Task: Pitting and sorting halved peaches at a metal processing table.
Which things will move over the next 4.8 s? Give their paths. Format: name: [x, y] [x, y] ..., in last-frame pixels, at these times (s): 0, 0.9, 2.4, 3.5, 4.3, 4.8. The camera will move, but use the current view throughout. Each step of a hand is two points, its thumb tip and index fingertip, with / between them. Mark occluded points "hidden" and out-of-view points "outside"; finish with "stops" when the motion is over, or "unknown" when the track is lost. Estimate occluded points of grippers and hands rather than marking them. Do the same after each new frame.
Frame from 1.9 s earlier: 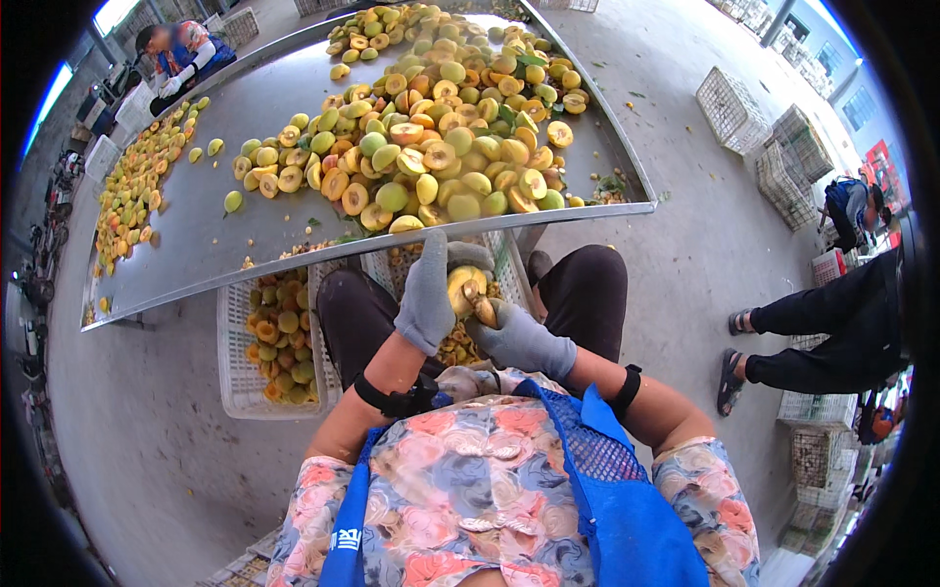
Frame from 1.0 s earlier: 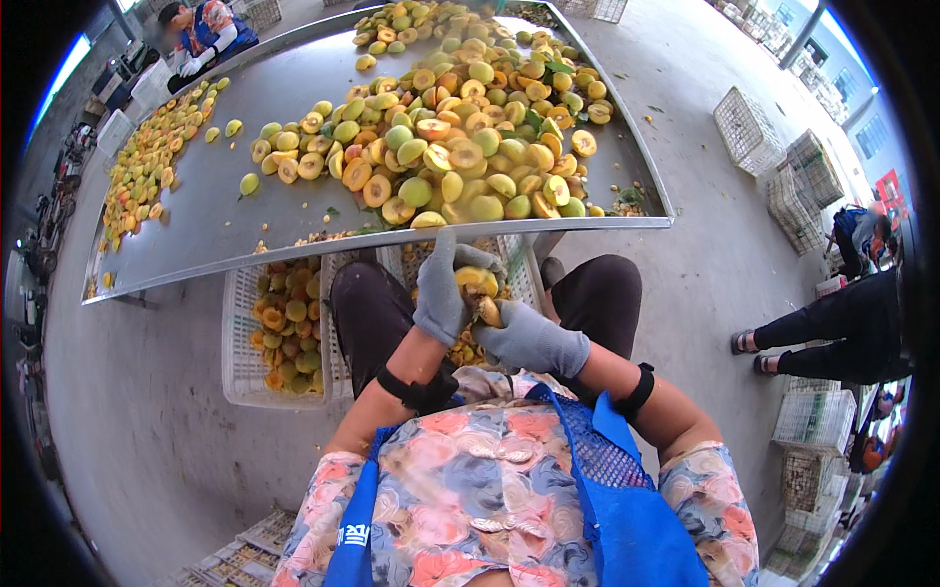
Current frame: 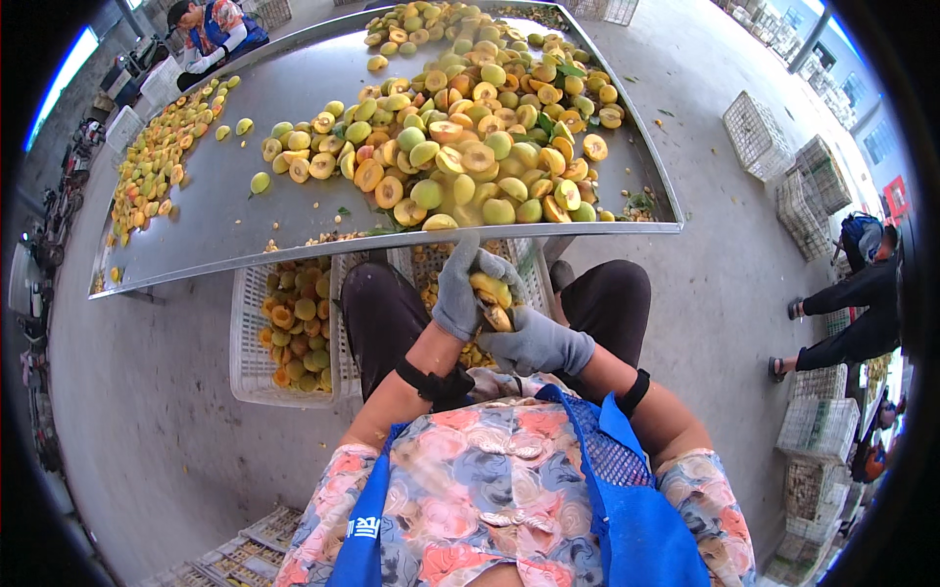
wooden-handled pitting knife: [496, 316] [509, 311] [531, 290] [503, 313] stops
yellow peach half: [388, 192] [388, 192] [409, 195] [481, 301] [491, 301] [487, 285]
left hand: [466, 234]/[486, 269] [316, 216]/[309, 210] [421, 197]/[405, 180] [457, 252]/[498, 282] [473, 250]/[502, 292] [463, 241]/[502, 268]
right hand: [484, 341]/[485, 347] [504, 320]/[515, 312] [515, 298]/[522, 296] [506, 326]/[513, 303] [503, 329]/[511, 318] [482, 327]/[484, 337]

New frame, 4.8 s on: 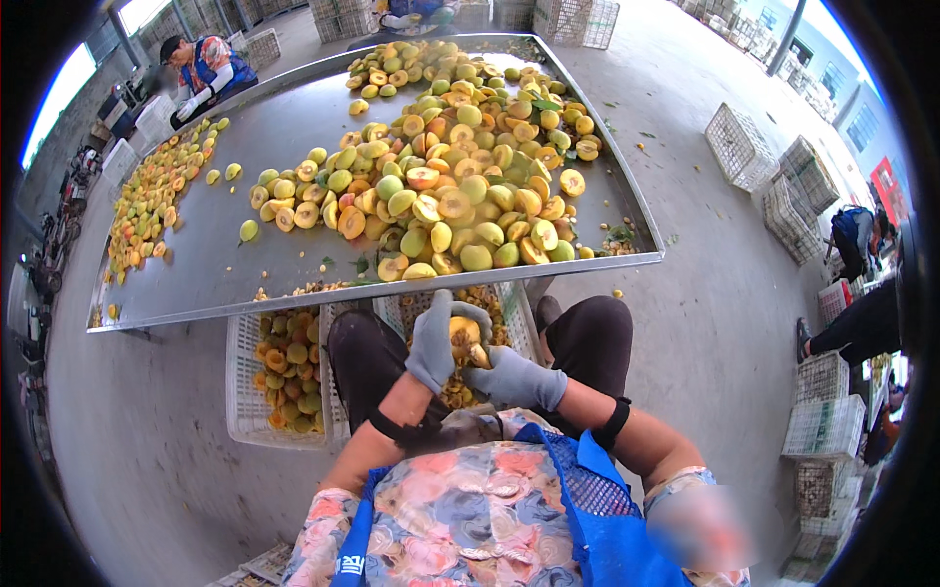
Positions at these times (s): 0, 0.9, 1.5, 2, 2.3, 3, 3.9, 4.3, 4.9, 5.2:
wooden-handled pitting knife: [477, 355] [478, 363] [482, 366] [480, 358] [493, 344] [490, 345] [465, 351] [466, 355] [465, 369] [464, 363]
yellow peach half: [463, 333] [462, 343] [470, 339] [444, 325] [296, 323] hidden hidden hidden hidden hidden
yellow-green peach half: [392, 266] [392, 266] [392, 266] [392, 266] [392, 266] [385, 259] [428, 338] [437, 345] [448, 351] [445, 342]
left hand: [440, 290]/[480, 313] [443, 297]/[479, 336] [445, 294]/[481, 329] [408, 288]/[446, 307] [275, 302]/[285, 301] [392, 263]/[378, 250] [400, 301]/[439, 310] [407, 302]/[453, 326] [417, 309]/[466, 337] [410, 297]/[460, 323]
right hand: [463, 372]/[466, 380] [480, 408]/[471, 411] [469, 381]/[473, 380] [486, 368]/[491, 355] [495, 354]/[504, 342] [483, 355]/[493, 344] [460, 364]/[474, 351] [465, 372]/[475, 351] [447, 387]/[453, 386] [451, 388]/[462, 398]

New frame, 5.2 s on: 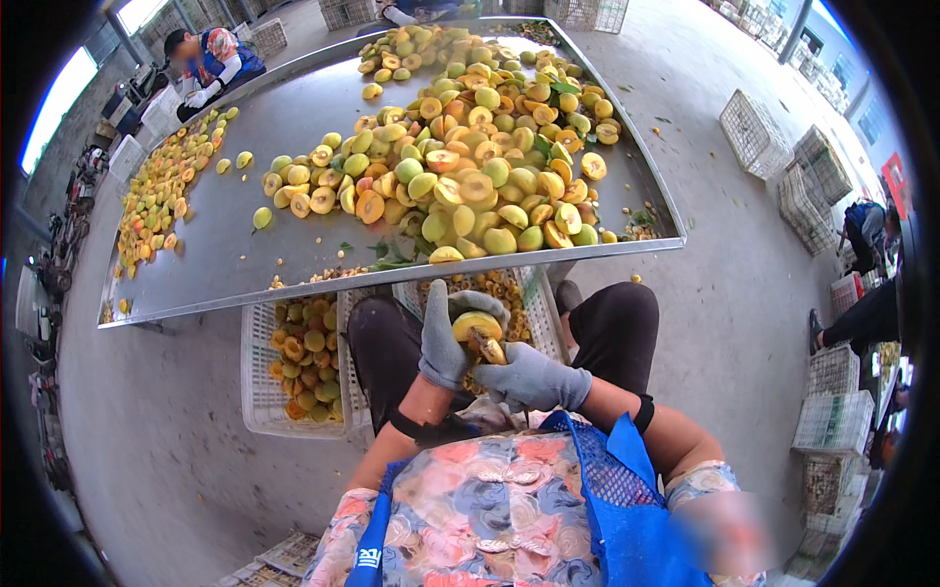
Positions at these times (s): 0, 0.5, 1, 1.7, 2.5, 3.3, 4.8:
wooden-handled pitting knife: [491, 349] [487, 360] [518, 332] [519, 329] [520, 330] [549, 328] [483, 342]
yellow-green peach half: [474, 329] [471, 338] [440, 306] hidden hidden hidden hidden
yellow-green peach half: hidden hidden hidden [300, 213] [376, 247] [407, 253] [479, 326]
left hand: [436, 282]/[488, 309] [446, 284]/[476, 326] [415, 264]/[456, 292] [301, 209]/[283, 208] [356, 231]/[356, 234] [416, 239]/[417, 229] [454, 287]/[488, 307]
right hand: [477, 375]/[488, 385] [477, 390]/[481, 399] [514, 358]/[519, 373] [505, 341]/[515, 355] [508, 347]/[517, 355] [531, 342]/[534, 347] [481, 359]/[487, 339]

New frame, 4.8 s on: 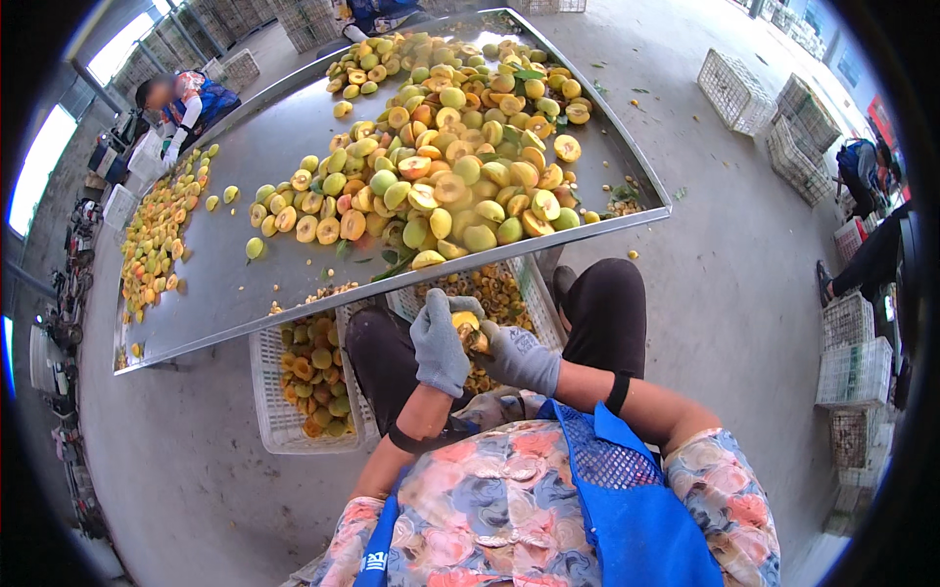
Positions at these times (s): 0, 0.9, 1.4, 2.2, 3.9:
wooden-handled pitting knife: [476, 340] [471, 331] [473, 342] [477, 350] [509, 336]
yellow peach half: [427, 260] [427, 260] [427, 260] [427, 260] [411, 295]
left hand: [434, 291]/[471, 306] [423, 287]/[455, 293] [427, 285]/[462, 299] [438, 287]/[466, 316] [385, 272]/[412, 265]
right hand: [475, 357]/[479, 337] [470, 346]/[475, 327] [455, 368]/[452, 366] [467, 382]/[478, 392] [499, 347]/[511, 338]

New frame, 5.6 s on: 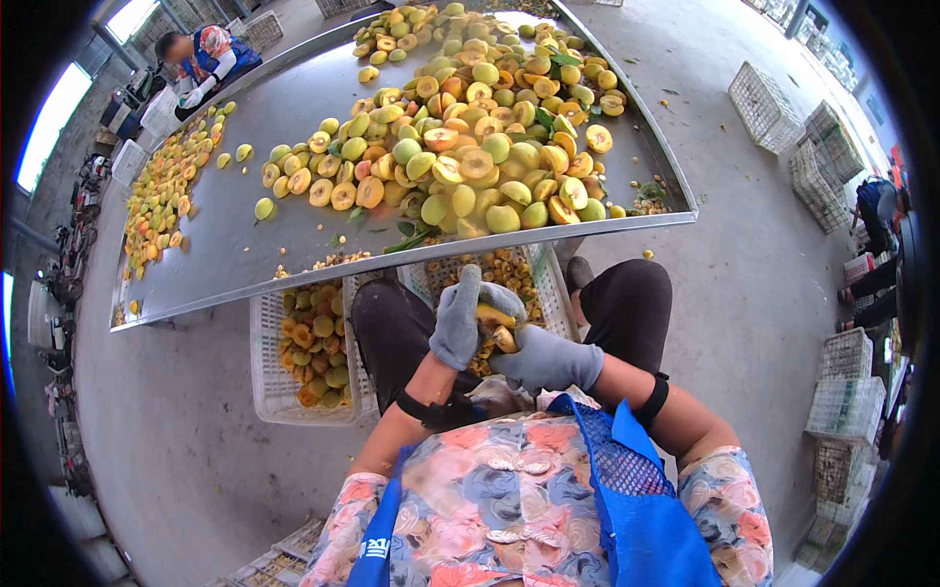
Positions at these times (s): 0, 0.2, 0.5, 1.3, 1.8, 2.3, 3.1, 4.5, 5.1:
wooden-handled pitting knife: [502, 339] [509, 336] [515, 340] [519, 291] [524, 300] [496, 300] [505, 329] [498, 331] [524, 302]
yellow peach half: hidden hidden hidden hidden [400, 184] [459, 283] [492, 311] [491, 310] [336, 278]
left hand: [467, 265]/[509, 308] [478, 264]/[515, 310] [487, 267]/[522, 314] [354, 208]/[343, 191] [394, 171]/[402, 165] [429, 251]/[464, 249] [455, 269]/[502, 292] [465, 261]/[494, 302] [322, 253]/[333, 248]
right hand: [496, 367]/[500, 370] [505, 367]/[507, 382] [506, 364]/[516, 373] [504, 311]/[513, 323] [509, 314]/[515, 325] [489, 319]/[501, 300] [497, 349]/[504, 339] [490, 358]/[495, 369] [509, 319]/[519, 330]

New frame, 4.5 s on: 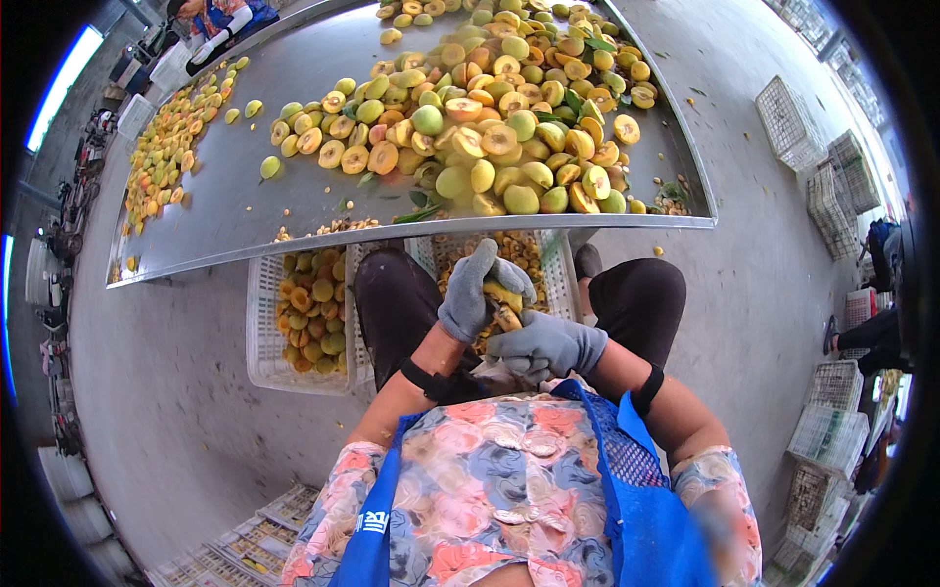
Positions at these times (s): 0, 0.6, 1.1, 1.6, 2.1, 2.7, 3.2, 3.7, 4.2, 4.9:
wooden-handled pitting knife: [507, 317] [534, 288] [531, 289] [519, 287] [504, 301] [504, 309] [500, 315] [514, 318] [546, 288] [539, 296]
yellow peach half: [502, 295] [343, 247] hidden hidden hidden hidden hidden hidden hidden hidden
yellow peach half: hidden hidden [459, 143] [445, 251] [484, 294] [490, 292] [492, 292] [510, 294] hidden hidden
left hand: [481, 242]/[507, 287] [330, 220]/[342, 215] [468, 139]/[447, 125] [416, 211]/[454, 216] [458, 246]/[503, 265] [451, 250]/[500, 263] [466, 242]/[507, 275] [492, 241]/[528, 287] [336, 225]/[338, 219] [424, 188]/[436, 182]
right hand: [496, 344]/[500, 355] [518, 304]/[526, 316] [517, 299]/[524, 311] [507, 299]/[518, 297] [502, 324]/[511, 304] [491, 329]/[493, 330] [494, 345]/[491, 349] [506, 338]/[520, 358] [535, 311]/[534, 328] [521, 313]/[532, 329]

